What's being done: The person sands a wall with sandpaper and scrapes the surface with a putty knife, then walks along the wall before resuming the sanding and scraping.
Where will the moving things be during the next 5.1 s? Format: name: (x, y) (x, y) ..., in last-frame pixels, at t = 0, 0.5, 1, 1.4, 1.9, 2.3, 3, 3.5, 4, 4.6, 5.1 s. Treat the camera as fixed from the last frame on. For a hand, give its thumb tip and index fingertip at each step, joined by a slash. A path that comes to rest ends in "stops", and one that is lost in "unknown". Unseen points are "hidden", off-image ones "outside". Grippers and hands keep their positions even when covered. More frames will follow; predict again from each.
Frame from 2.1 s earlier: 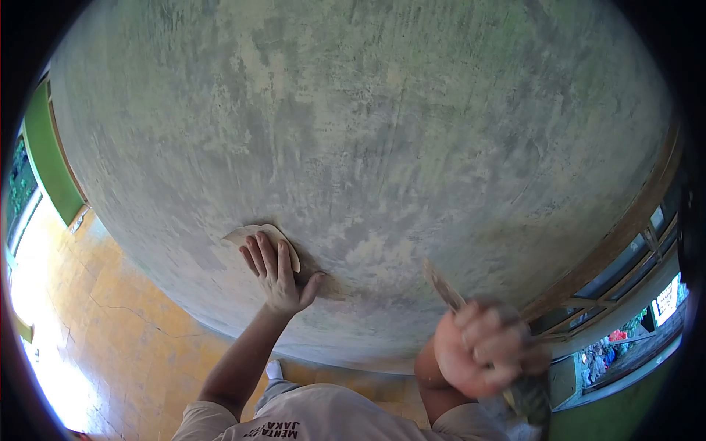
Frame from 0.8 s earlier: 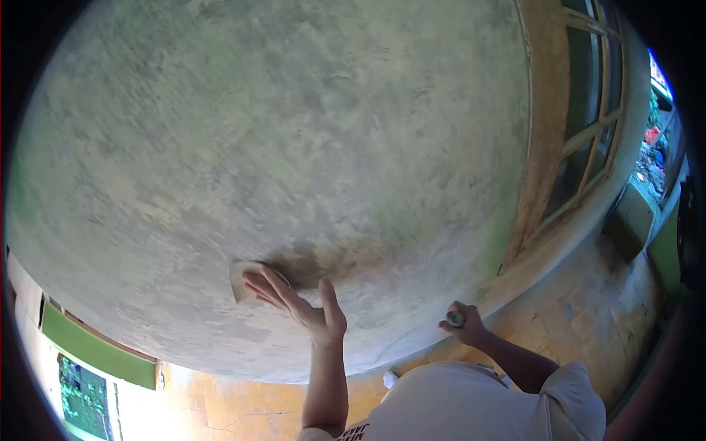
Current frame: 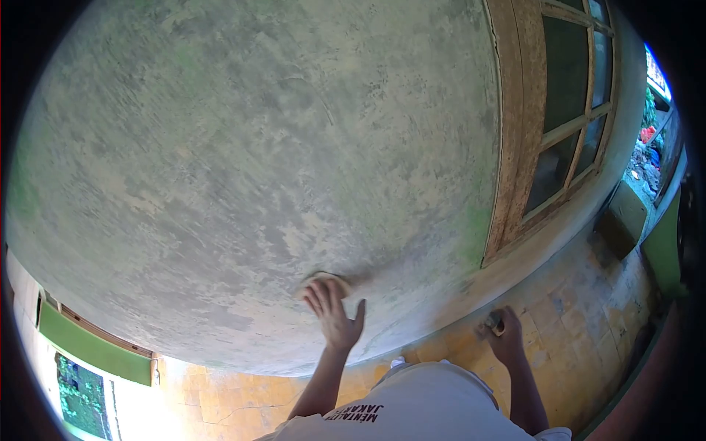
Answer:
folded sandpaper sheet: (324, 284) (242, 286) (238, 294) (241, 294) hidden hidden (243, 295) hidden hidden hidden hidden
putty knife with green-black handle: (493, 324) (468, 316) (371, 318) (345, 298) (352, 313) (344, 314) (344, 299) (352, 307) (342, 320) (332, 295) (341, 309)
left hand: (362, 302)/(327, 279) (286, 291)/(247, 280) (277, 297)/(239, 287) (283, 300)/(241, 287) unknown
right hand: (486, 326)/(494, 320) (462, 346)/(465, 309) (363, 316)/(361, 314) (340, 280)/(343, 295) (347, 297)/(350, 313) (341, 293)/(346, 309) (339, 282)/(343, 298) (348, 288)/(351, 306) (337, 300)/(341, 318) (327, 278)/(332, 297) (335, 292)/(340, 310)

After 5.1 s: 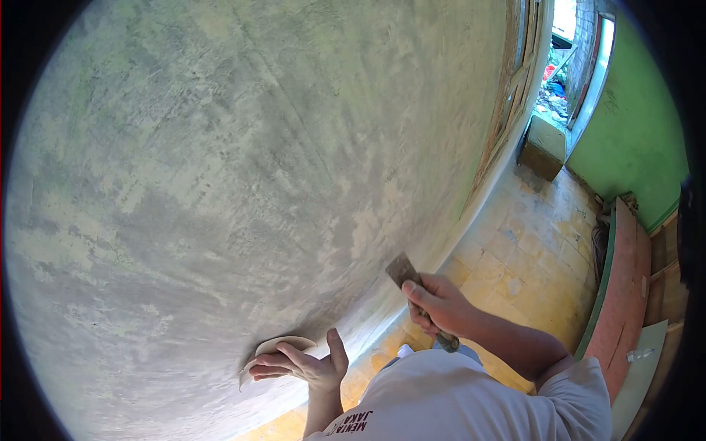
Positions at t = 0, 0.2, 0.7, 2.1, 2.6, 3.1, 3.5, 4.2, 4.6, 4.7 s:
folded sandpaper sheet: hidden hidden (273, 351) (274, 351) (277, 354) (266, 364) (364, 288) (440, 238) (464, 215) (468, 207)
putty knife with green-black handle: (420, 301) (411, 287) (421, 288) (425, 305) (450, 320) (523, 282) (571, 246) (596, 206) (592, 154) (591, 155)
right hand: (406, 284)/(415, 303) (397, 268)/(407, 291) (408, 267)/(415, 291) (418, 280)/(416, 303) (446, 303)/(443, 316) (522, 282)/(515, 291) (572, 245)/(567, 249) (597, 200)/(592, 201) (592, 153)/(591, 154) (592, 155)/(589, 155)

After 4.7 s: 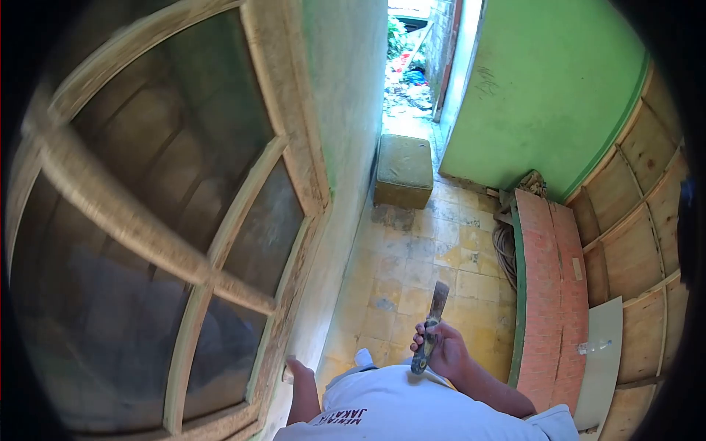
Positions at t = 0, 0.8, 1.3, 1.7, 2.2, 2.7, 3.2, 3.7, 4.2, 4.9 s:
folded sandpaper sheet: (287, 373) (326, 243) (342, 189) (350, 139) (342, 85) (335, 96) (331, 64) (326, 89) stops
putty knife with green-black handle: (430, 326) (462, 171) (457, 150) (432, 128) (394, 124) (395, 112) (397, 117) (381, 121) (375, 127) (366, 120)
left hand: (285, 357)/(285, 360) (320, 234)/(319, 240) (334, 186)/(332, 191) (344, 141)/(344, 141) (351, 92)/(335, 97) (356, 97)/(338, 90) (337, 74)/(330, 58) (332, 98)/(324, 80) stops
right hand: (431, 330)/(428, 325) (467, 178)/(462, 175) (461, 153)/(457, 152) (435, 130)/(431, 129) (396, 126)/(393, 125) (397, 113)/(395, 115) (395, 119)/(392, 119) (374, 119)/(378, 124) (367, 124)/(373, 130) (357, 116)/(364, 123)

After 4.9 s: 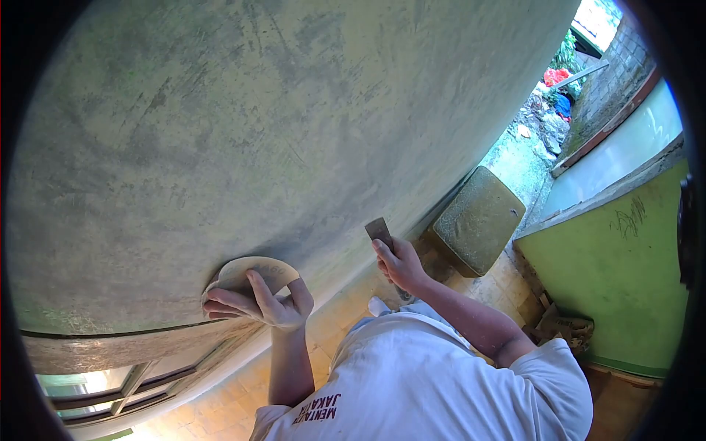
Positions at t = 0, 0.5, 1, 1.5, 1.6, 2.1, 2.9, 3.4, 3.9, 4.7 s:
putty knife with green-black handle: (388, 256) (390, 256) (392, 267) (384, 248) (385, 255) (392, 259) (381, 255) (392, 268) (389, 263) (396, 275)
right hand: (377, 243)/(382, 259) (376, 246)/(383, 262) (377, 257)/(385, 271) (370, 246)/(379, 260) (369, 249)/(377, 264) (377, 254)/(385, 269) (367, 251)/(373, 261) (377, 260)/(384, 270) (373, 255)/(383, 266) (384, 255)/(388, 271)

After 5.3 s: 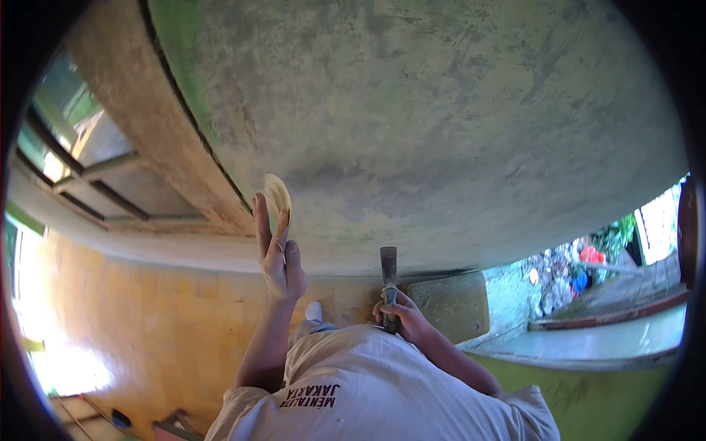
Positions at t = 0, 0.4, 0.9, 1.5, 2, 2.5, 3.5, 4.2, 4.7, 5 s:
folded sandpaper sheet: (279, 205) (309, 292) (311, 347) (314, 343) (339, 329) stops
putty knife with green-black handle: (389, 290) (415, 310) (443, 303) (409, 268) (390, 246) (389, 242) (405, 253) (397, 253) (391, 242) (387, 240)
left hand: (289, 241)/(287, 210) (312, 300)/(305, 288) (304, 349)/(303, 345) (313, 344)/(316, 342) (337, 331)/(340, 330) stops
right hand: (385, 308)/(383, 298) (421, 340)/(414, 320) (437, 301)/(437, 282) (409, 280)/(423, 270) (394, 277)/(406, 268) (395, 276)/(405, 265) (408, 307)/(414, 291) (395, 299)/(406, 283) (392, 284)/(406, 273) (386, 273)/(402, 268)

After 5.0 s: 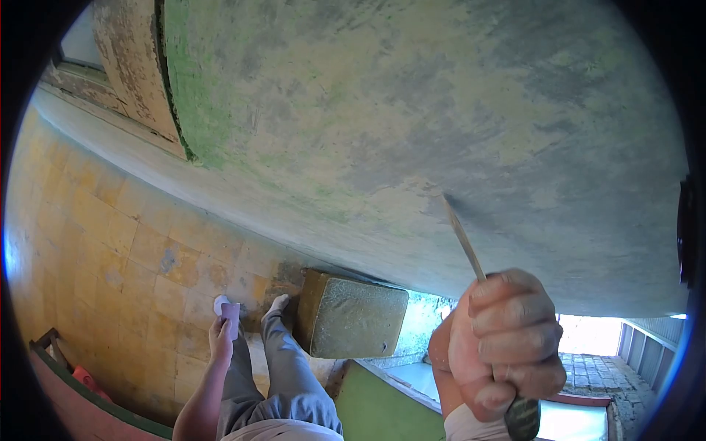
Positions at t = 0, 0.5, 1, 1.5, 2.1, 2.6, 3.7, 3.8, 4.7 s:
putty knife with green-black handle: (488, 291) (493, 317) (480, 318) (472, 294) (486, 308) (481, 315) (476, 288) (483, 307) (451, 276)
right hand: (487, 393)/(499, 373) (463, 431)/(492, 395) (467, 437)/(489, 392) (493, 383)/(504, 350) (502, 414)/(500, 380) (498, 397)/(485, 361) (506, 394)/(492, 363) (504, 417)/(495, 386) (487, 352)/(478, 333)

